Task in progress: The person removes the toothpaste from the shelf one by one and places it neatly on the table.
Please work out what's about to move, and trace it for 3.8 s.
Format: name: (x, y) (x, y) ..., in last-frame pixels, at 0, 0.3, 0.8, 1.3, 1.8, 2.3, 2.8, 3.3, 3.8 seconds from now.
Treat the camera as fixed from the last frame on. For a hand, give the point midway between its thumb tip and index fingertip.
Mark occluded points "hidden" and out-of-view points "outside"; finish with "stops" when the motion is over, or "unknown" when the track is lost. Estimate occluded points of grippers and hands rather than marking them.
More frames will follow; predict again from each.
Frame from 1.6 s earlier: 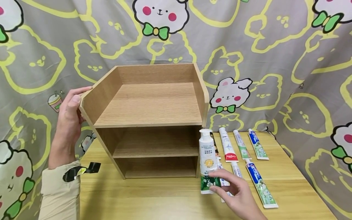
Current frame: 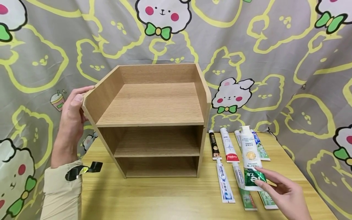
white and green toothpaste tube: (251, 159) (265, 158) (271, 164) (275, 171) (276, 179) (277, 186) (276, 186) (277, 186) (279, 186)
right hand: (260, 177) (272, 174) (280, 178) (286, 183) (286, 188) (286, 195) (282, 198) stops

